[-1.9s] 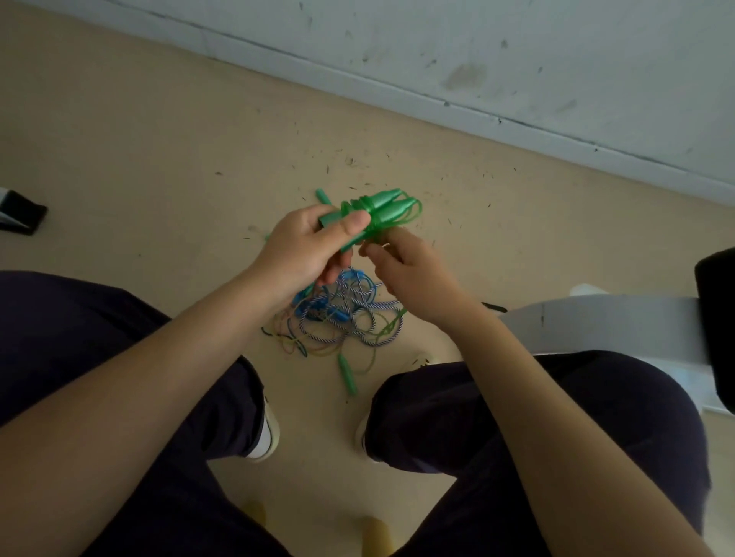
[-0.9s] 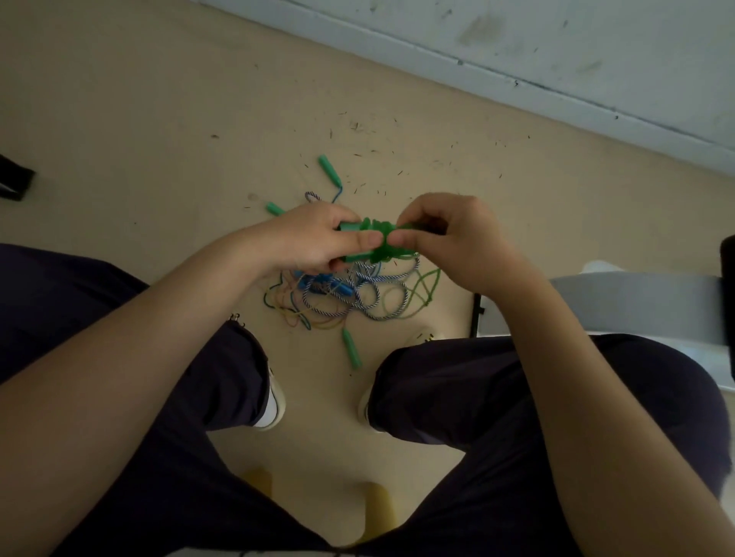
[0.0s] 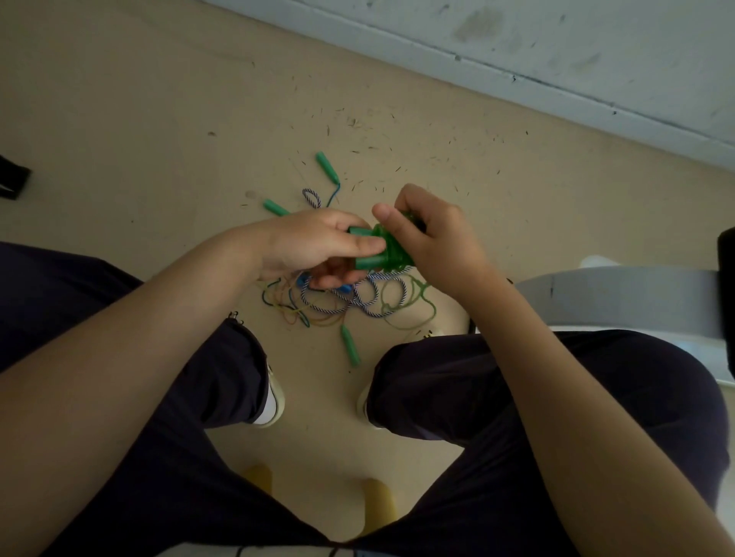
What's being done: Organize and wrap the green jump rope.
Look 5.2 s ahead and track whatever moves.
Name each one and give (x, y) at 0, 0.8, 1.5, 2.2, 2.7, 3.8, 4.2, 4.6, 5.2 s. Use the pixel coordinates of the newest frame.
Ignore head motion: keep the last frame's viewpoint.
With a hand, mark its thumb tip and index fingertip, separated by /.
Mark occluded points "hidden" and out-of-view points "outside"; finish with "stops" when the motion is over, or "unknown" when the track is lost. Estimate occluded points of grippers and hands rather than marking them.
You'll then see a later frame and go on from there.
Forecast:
green jump rope: (386, 248) (384, 268) (361, 167) (381, 254) (374, 230) (357, 238) (312, 169) (361, 203) (364, 239)
left hand: (390, 246)/(375, 262) (396, 286)/(381, 279) (368, 175)/(361, 208) (386, 273)/(360, 280) (386, 242)/(365, 256) (368, 263)/(362, 245) (327, 181)/(312, 167) (378, 225)/(375, 208) (369, 264)/(376, 236)
right hand: (375, 208)/(401, 232) (364, 241)/(400, 228) (379, 224)/(379, 219) (390, 224)/(390, 228) (386, 212)/(380, 213) (377, 249)/(378, 257) (407, 243)/(400, 238) (380, 265)/(377, 218) (389, 231)/(389, 235)

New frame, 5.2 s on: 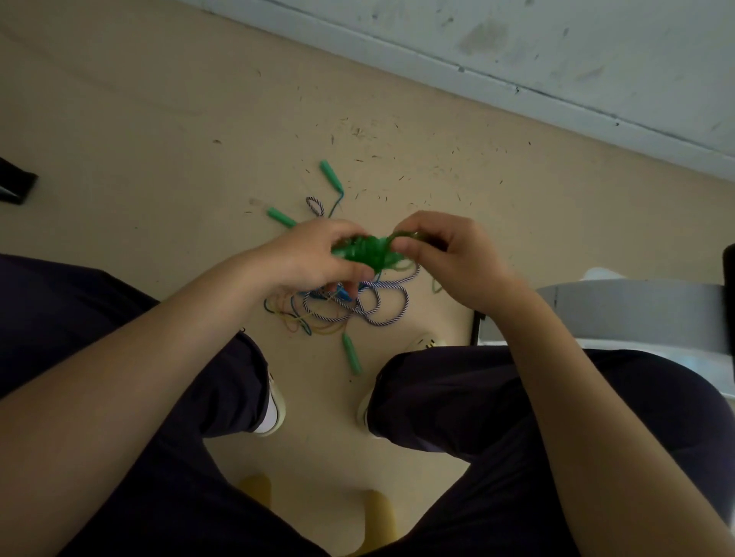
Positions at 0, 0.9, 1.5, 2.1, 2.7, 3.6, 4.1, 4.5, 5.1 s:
green jump rope: (369, 251) (375, 241) (366, 228) (352, 205) (352, 197) (354, 194) (352, 186) (347, 218) (395, 275)
left hand: (373, 277)/(381, 248) (401, 226)/(399, 225) (396, 235)/(390, 224) (373, 207)/(367, 204) (371, 201)/(367, 192) (385, 212)/(369, 183) (373, 194)/(359, 180) (365, 227)/(358, 205) (416, 297)/(422, 280)
right hand: (394, 244)/(393, 248) (389, 225)/(380, 241) (392, 231)/(380, 241) (385, 280)/(382, 257) (380, 256)/(382, 278) (394, 248)/(411, 201) (388, 238)/(389, 265) (410, 231)/(412, 242) (410, 213)/(406, 233)

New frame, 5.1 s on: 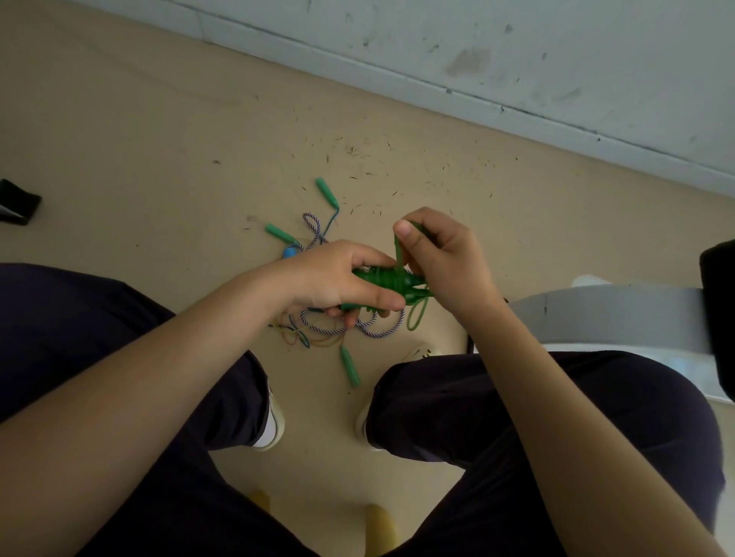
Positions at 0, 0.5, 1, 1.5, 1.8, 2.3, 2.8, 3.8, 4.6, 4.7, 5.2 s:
green jump rope: (386, 281) (386, 277) (404, 216) hidden hidden hidden outside outside (384, 139) (394, 167) (370, 6)
left hand: (407, 302)/(412, 285) (407, 297)/(399, 287) (430, 238)/(426, 148) unknown
right hand: (399, 224)/(396, 242) (396, 216)/(394, 237) (409, 159)/(432, 168) outside unknown

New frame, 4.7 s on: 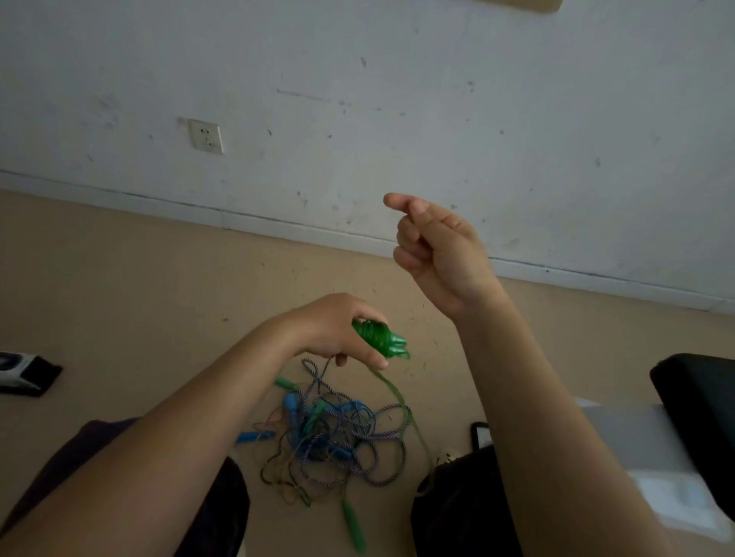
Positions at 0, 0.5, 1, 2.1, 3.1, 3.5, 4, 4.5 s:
green jump rope: (376, 336) (349, 248) (355, 294) (345, 282) (345, 285) (360, 302) (364, 307) (369, 306)
left hand: (391, 361)/(392, 332) (369, 253)/(360, 237) (373, 320)/(374, 288) (370, 266)/(362, 273) (363, 262)/(361, 269) (378, 290)/(382, 288) (378, 305)/(385, 297) (377, 303)/(389, 293)
right hand: (408, 206)/(383, 205) (363, 286)/(359, 284) (365, 278)/(380, 295) (399, 250)/(397, 266) (389, 296)/(394, 298) (398, 275)/(401, 274) (385, 280)/(386, 283) (390, 297)/(388, 304)

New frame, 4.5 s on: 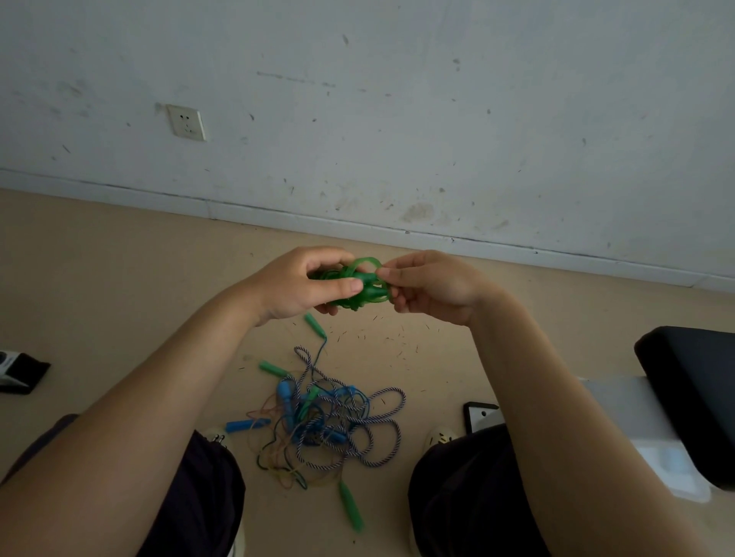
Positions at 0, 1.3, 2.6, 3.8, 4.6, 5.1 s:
green jump rope: (355, 287) (356, 279) (350, 277) (337, 272) (349, 292) (357, 302)
left hand: (362, 284)/(375, 274) (362, 269)/(373, 264) (357, 269)/(363, 228) (346, 245)/(338, 270) (372, 290)/(361, 290) (358, 295)/(353, 293)
right hand: (377, 278)/(374, 285) (374, 254)/(381, 258) (364, 282)/(362, 278) (383, 258)/(386, 261) (407, 246)/(402, 251) (411, 254)/(404, 260)

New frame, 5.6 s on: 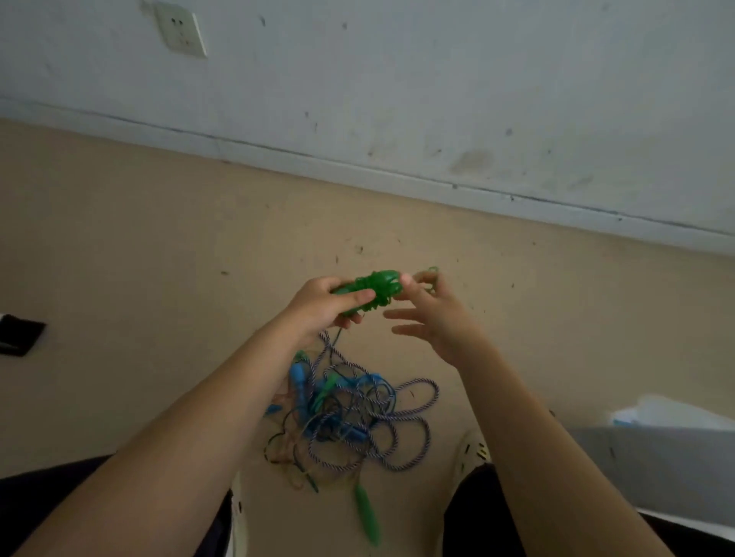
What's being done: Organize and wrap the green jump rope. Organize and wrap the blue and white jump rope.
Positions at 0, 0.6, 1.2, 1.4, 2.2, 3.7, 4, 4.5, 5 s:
green jump rope: (373, 289) (481, 273) (481, 273) (481, 273) (481, 273) (481, 273) (481, 273) (481, 273) hidden
blue and white jump rope: (367, 413) (367, 413) (354, 431) (362, 437) (371, 453) (338, 489) (331, 483) (340, 531) (332, 526)
left hand: (372, 298)/(360, 288) (345, 385)/(328, 357) (337, 421)/(333, 417) (368, 405)/(348, 381) (292, 368)/(303, 387) (369, 426)/(367, 429) (375, 470)/(386, 411) (397, 454)/(386, 480) (362, 418)/(368, 427)
right hand: (396, 281)/(405, 287) (377, 349)/(395, 344) (363, 402)/(373, 415) (365, 402)/(366, 416) (579, 325)/(550, 366) (353, 459)/(367, 427) (398, 405)/(395, 432) (393, 452)/(389, 454) (399, 430)/(392, 421)

